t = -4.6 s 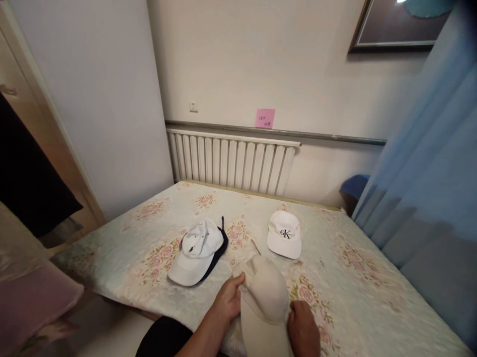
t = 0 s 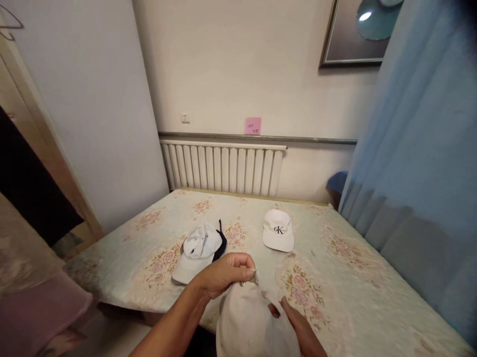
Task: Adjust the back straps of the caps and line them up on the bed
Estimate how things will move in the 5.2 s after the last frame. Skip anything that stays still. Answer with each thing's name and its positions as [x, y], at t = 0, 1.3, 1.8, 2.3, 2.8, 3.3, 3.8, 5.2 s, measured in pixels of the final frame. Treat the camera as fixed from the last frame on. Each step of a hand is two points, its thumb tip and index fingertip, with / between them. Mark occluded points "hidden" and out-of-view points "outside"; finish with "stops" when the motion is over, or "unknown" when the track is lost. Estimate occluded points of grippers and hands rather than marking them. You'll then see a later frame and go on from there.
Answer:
beige baseball cap: [253, 322] [256, 334] [255, 327] [256, 329] [253, 332] [251, 337] [251, 341] [255, 344]
left hand: [256, 275]/[251, 277] [255, 295]/[255, 282] [256, 281]/[258, 277] [254, 284]/[256, 281] [259, 292]/[259, 281] [263, 300]/[261, 296] [261, 304]/[260, 298] [258, 305]/[261, 298]
right hand: [279, 297]/[270, 315] [293, 290]/[285, 294] [289, 292]/[284, 294] [277, 295]/[274, 306] [274, 294]/[272, 309] [266, 306]/[265, 318] [268, 303]/[268, 319] [275, 299]/[285, 323]

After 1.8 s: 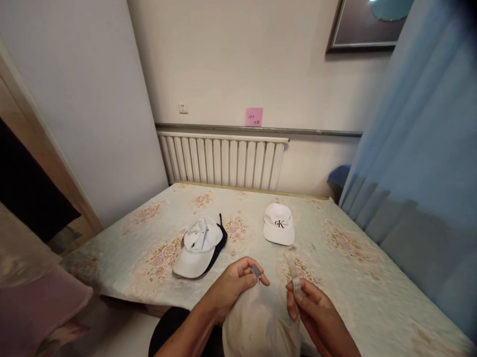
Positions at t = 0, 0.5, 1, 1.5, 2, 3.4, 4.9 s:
beige baseball cap: [259, 323] [260, 326] [257, 328] [255, 333] [254, 336] [259, 340] [265, 351]
left hand: [260, 277]/[262, 273] [258, 280]/[260, 277] [262, 288]/[262, 277] [266, 295]/[264, 291] [264, 299]/[264, 293] [261, 301]/[264, 293] [269, 309]/[268, 302]
right hand: [294, 288]/[288, 290] [281, 291]/[279, 302] [279, 291]/[276, 305] [271, 302]/[269, 313] [272, 299]/[272, 315] [279, 295]/[290, 318] [274, 302]/[281, 317]

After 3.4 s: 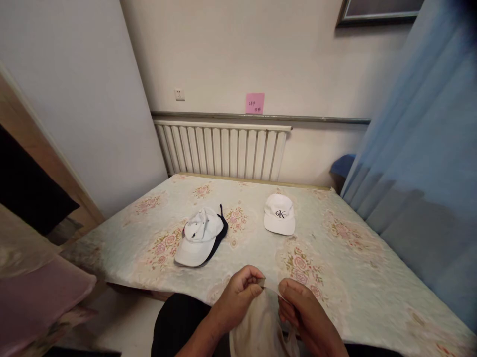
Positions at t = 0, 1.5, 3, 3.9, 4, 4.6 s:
beige baseball cap: [258, 327] [264, 338] [261, 343] stops
left hand: [261, 290]/[264, 282] [268, 298]/[267, 291] [269, 297]/[266, 292] [266, 295]/[264, 292] [267, 297]/[265, 293] [263, 291]/[263, 289]
right hand: [278, 284]/[289, 307] [273, 290]/[281, 305] [269, 292]/[278, 308] [268, 299]/[270, 305] [268, 299]/[271, 302] [268, 297]/[268, 293]

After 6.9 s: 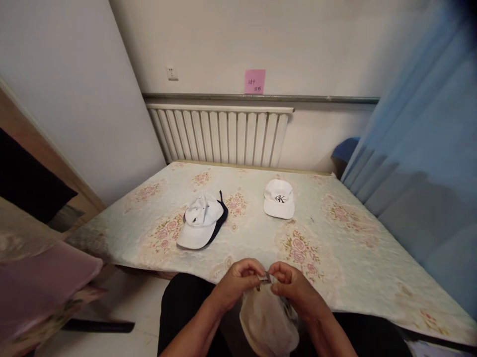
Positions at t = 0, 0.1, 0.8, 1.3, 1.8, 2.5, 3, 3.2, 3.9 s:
beige baseball cap: [267, 319] [267, 320] [269, 318] [269, 319] [269, 322] [269, 327] [269, 328] [272, 329] [272, 331]
left hand: [263, 279]/[262, 276] [263, 278]/[260, 277] [251, 270]/[247, 265] [252, 274]/[248, 269] [263, 282]/[261, 275] [262, 289]/[260, 281] [260, 293]/[259, 285] [259, 295]/[258, 287] [260, 303]/[258, 294]
right hand: [270, 288]/[271, 277] [270, 289]/[270, 278] [290, 277]/[285, 281] [289, 279]/[282, 280] [270, 288]/[265, 277] [270, 292]/[263, 289] [273, 295]/[269, 292] [275, 297]/[273, 295] [277, 298]/[275, 294]

